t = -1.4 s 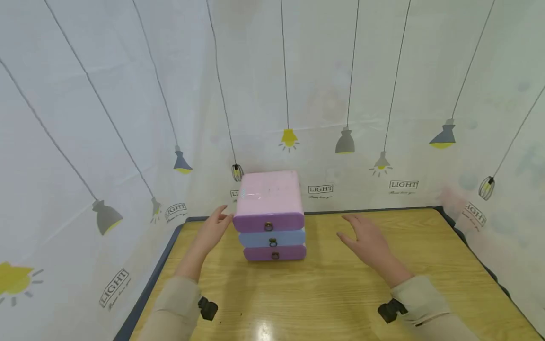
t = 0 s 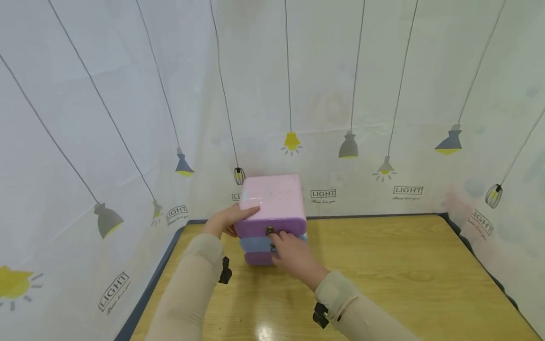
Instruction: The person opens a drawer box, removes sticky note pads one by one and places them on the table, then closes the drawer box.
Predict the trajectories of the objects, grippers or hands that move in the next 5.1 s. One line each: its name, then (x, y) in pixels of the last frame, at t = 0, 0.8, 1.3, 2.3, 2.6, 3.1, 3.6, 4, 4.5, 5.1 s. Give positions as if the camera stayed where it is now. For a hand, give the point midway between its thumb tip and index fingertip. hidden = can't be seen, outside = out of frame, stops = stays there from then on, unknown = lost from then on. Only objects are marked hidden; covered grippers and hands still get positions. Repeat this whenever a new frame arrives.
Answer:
purple plastic drawer: (270, 226) (270, 234) (269, 238) (269, 249) (269, 252) stops
green sticky note pad: hidden (275, 226) (275, 230) (275, 248) (274, 253) stops
right hand: (272, 241) (275, 249) (273, 256) (275, 273) (277, 281) (276, 285) (271, 293) (267, 275) (271, 244) (276, 242)

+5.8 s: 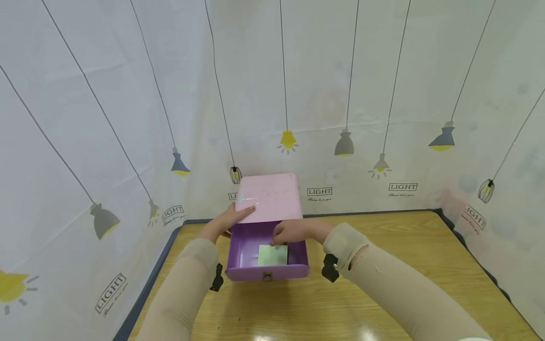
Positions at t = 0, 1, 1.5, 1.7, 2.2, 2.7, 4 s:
green sticky note pad: (272, 255) (274, 253) (288, 243) (294, 239) (320, 232) (335, 234) (340, 261)
right hand: (272, 241) (280, 248) (291, 231) (297, 227) (318, 217) (333, 220) (339, 254)

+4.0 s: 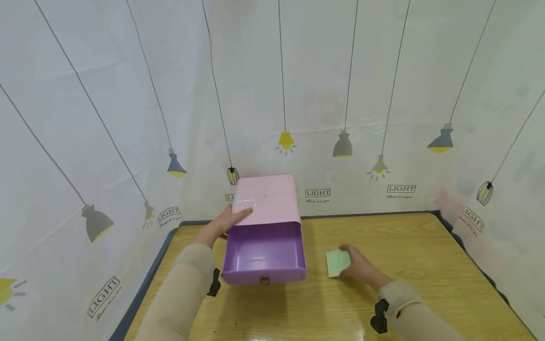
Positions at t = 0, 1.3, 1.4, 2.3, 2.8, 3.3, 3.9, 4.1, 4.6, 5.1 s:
green sticky note pad: (338, 263) (328, 248) (328, 246) (325, 239) stops
right hand: (337, 257) (333, 250) (333, 249) (329, 242) (329, 242) (327, 244) (320, 249) (316, 251) (307, 264) (302, 266)

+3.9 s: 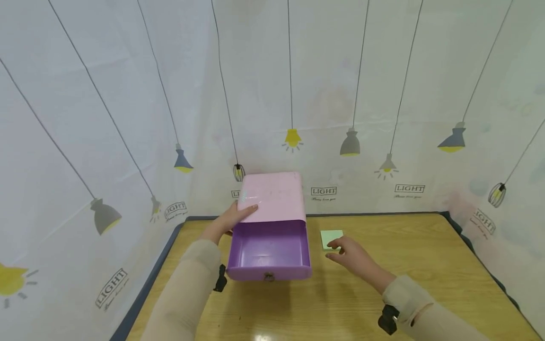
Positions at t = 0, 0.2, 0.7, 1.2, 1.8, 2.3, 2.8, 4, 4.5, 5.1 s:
purple plastic drawer: (269, 251) (269, 251) (269, 251) (269, 251) (269, 248) (268, 239) (269, 233) (269, 227) stops
right hand: (325, 247) (322, 250) (312, 262) (307, 265) (307, 254) (305, 238) (304, 227) (303, 219) (299, 232) (286, 237)

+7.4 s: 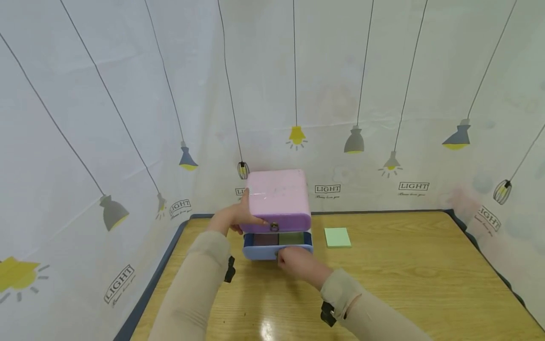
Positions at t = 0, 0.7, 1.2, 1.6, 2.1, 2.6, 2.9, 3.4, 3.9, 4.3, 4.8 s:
blue plastic drawer: (278, 246) (278, 252) (278, 256) (278, 258) (278, 262) stops
yellow sticky note pad: (291, 239) (292, 249) (292, 256) (292, 258) (292, 268) stops
right hand: (282, 260) (281, 274) (282, 281) (283, 282) (282, 294) (280, 303) (277, 298) (279, 267) (282, 253) stops

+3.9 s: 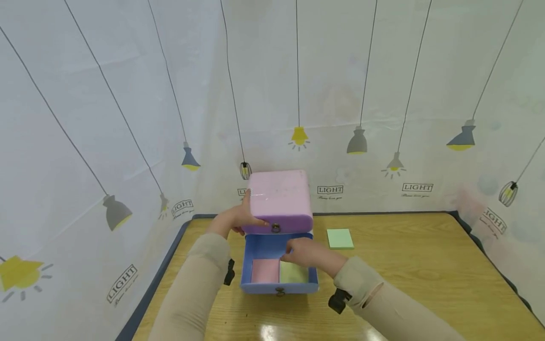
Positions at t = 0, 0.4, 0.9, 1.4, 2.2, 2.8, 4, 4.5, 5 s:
yellow sticky note pad: (294, 272) (294, 272) (293, 272) (292, 272) (296, 270) (315, 261) (361, 258) (367, 258) (368, 254)
right hand: (284, 254) (285, 255) (285, 256) (290, 258) (296, 259) (315, 251) (357, 256) (367, 255) (367, 253)

